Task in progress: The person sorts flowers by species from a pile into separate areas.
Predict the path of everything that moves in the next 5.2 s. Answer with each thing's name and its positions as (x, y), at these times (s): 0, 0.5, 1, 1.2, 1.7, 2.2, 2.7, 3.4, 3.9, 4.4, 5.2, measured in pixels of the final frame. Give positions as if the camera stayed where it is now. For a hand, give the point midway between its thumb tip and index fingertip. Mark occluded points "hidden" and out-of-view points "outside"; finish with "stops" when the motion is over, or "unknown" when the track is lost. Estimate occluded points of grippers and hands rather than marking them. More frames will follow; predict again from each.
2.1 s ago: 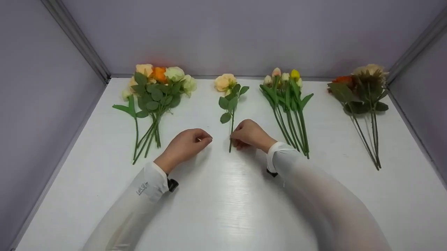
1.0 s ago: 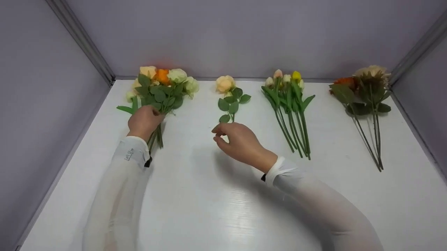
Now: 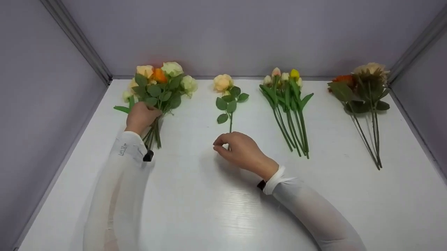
pale green-white rose: (163, 96) (183, 76) (236, 81) (244, 83) (244, 88) (246, 81) (242, 94) (235, 104) stops
left hand: (161, 115) (187, 96) (236, 104) (246, 110) (247, 111) (245, 110) (227, 136) (218, 144) (204, 137) (159, 114) (159, 119)
right hand: (215, 146) (228, 131) (250, 130) (251, 133) (245, 143) (249, 137) (243, 133) (238, 139) (238, 135) (215, 128) (197, 157)

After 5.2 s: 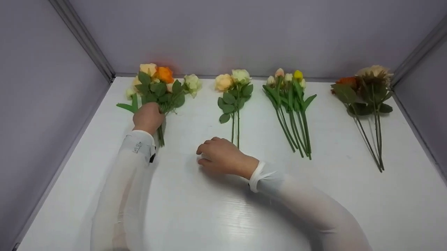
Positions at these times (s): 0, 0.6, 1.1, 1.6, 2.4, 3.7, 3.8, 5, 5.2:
pale green-white rose: (172, 105) (176, 84) (221, 82) (235, 87) (242, 89) (232, 99) stops
left hand: (162, 117) (172, 101) (222, 103) (240, 109) (243, 112) (213, 142) (214, 142) (135, 125) (134, 128)
right hand: (200, 157) (217, 142) (248, 129) (245, 141) (245, 142) (238, 135) (238, 135) (191, 147) (181, 154)

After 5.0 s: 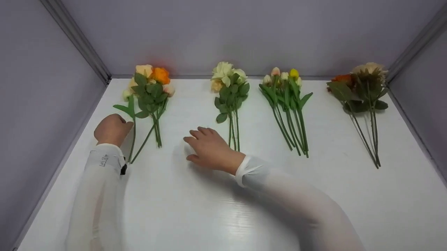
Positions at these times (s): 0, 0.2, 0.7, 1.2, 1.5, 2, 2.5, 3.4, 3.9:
white tulip: (133, 119) (133, 119) (133, 119) (134, 111) (172, 97) (232, 96) (240, 100) (295, 100) (289, 109)
left hand: (131, 126) (131, 129) (133, 129) (136, 117) (173, 103) (231, 108) (243, 110) (274, 140) (279, 157)
right hand: (188, 147) (178, 155) (180, 158) (193, 147) (214, 132) (241, 135) (248, 138) (298, 120) (296, 129)

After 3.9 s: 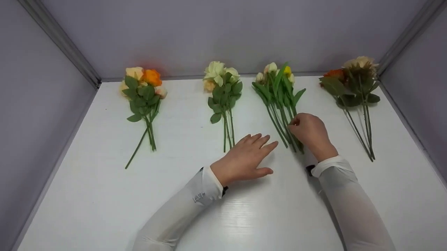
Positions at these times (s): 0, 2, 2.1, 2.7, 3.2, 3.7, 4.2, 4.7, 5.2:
peach rose: (140, 98) (139, 98) (139, 98) (131, 97) (168, 80) (230, 81) (236, 86) (239, 87) (232, 98)
left hand: (274, 155) (146, 118) (147, 119) (139, 114) (178, 101) (234, 108) (241, 112) (238, 115) (224, 139)
right hand: (290, 126) (185, 165) (186, 165) (198, 158) (227, 137) (242, 131) (242, 136) (245, 134) (240, 133)

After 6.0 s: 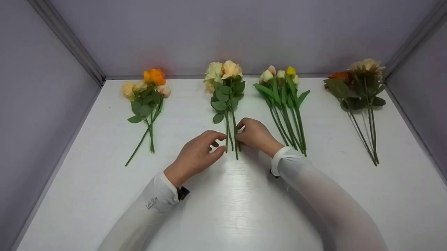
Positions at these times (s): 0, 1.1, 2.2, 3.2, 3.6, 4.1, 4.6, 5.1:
peach rose: (219, 105) (219, 105) (219, 105) (219, 105) (219, 105) (210, 107) stops
pale green-white rose: (233, 107) (233, 107) (233, 107) (233, 107) (233, 107) (222, 105) stops
pale green-white rose: (223, 98) (223, 98) (223, 98) (223, 98) (223, 98) (214, 100) stops
peach rose: (233, 100) (232, 101) (236, 102) (249, 106) (248, 107) (237, 108) stops
left hand: (227, 142) (226, 143) (221, 141) (219, 141) (221, 142) (220, 143) (211, 137) (154, 111)
right hand: (239, 132) (236, 133) (244, 123) (244, 125) (241, 139) (235, 141) (239, 129) (228, 126)

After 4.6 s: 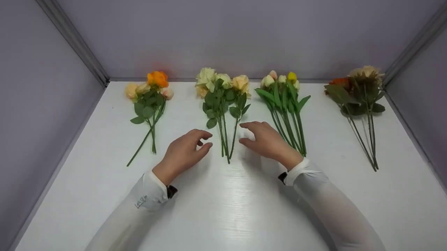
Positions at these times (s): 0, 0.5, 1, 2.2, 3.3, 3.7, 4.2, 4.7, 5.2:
orange rose: (154, 102) (154, 102) (154, 102) (151, 99) (231, 106) (252, 118) (252, 119) (254, 112) (240, 99)
left hand: (212, 139) (156, 112) (147, 113) (158, 113) (229, 123) (249, 134) (251, 138) (250, 139) (227, 147)
right hand: (240, 132) (229, 129) (183, 156) (201, 154) (254, 125) (252, 128) (251, 131) (252, 122) (240, 107)

